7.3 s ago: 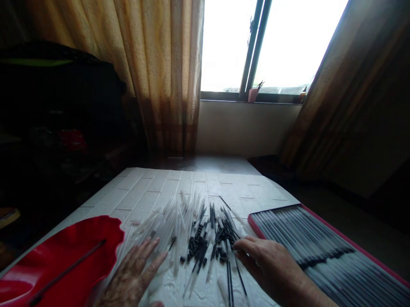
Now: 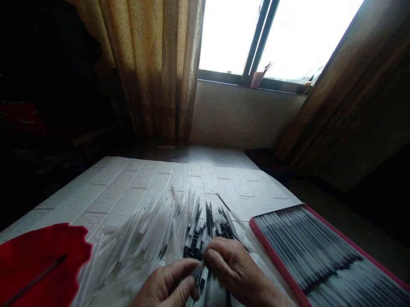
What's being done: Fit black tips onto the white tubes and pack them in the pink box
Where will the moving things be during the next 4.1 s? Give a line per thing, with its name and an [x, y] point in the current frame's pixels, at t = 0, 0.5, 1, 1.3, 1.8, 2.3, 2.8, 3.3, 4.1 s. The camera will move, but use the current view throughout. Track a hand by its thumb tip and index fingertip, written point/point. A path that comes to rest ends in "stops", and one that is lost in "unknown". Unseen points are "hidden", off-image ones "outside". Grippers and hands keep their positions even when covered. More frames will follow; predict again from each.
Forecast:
translucent white pen tube: [195, 276] [194, 276] [196, 276] [194, 275] [197, 282] [194, 275] [191, 273] [178, 253] [195, 260]
small black pen tip: [204, 259] [204, 260] [205, 260] [203, 259] [203, 259] [203, 259] [200, 254] [154, 227] hidden
right hand: [205, 251]/[214, 273] [206, 258]/[206, 266] [204, 248]/[211, 270] [208, 261]/[202, 261] [200, 255]/[225, 272] [207, 258]/[201, 262] [205, 251]/[202, 258] [196, 282]/[195, 292] [209, 258]/[207, 269]

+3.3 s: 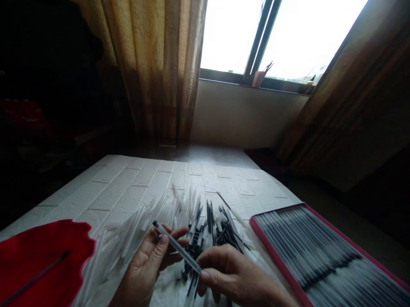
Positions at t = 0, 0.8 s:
translucent white pen tube: [179, 249] [196, 256]
left hand: [166, 234]/[171, 231] [184, 264]/[189, 258]
right hand: [197, 277]/[196, 287] [210, 255]/[208, 265]

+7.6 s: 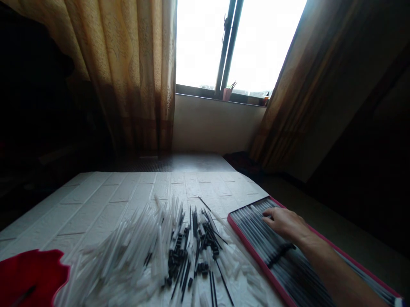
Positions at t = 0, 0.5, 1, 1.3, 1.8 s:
right hand: [263, 217]/[261, 215] [264, 219]/[258, 217] [262, 216]/[259, 219] [248, 213]/[248, 217] [188, 229]/[186, 234]

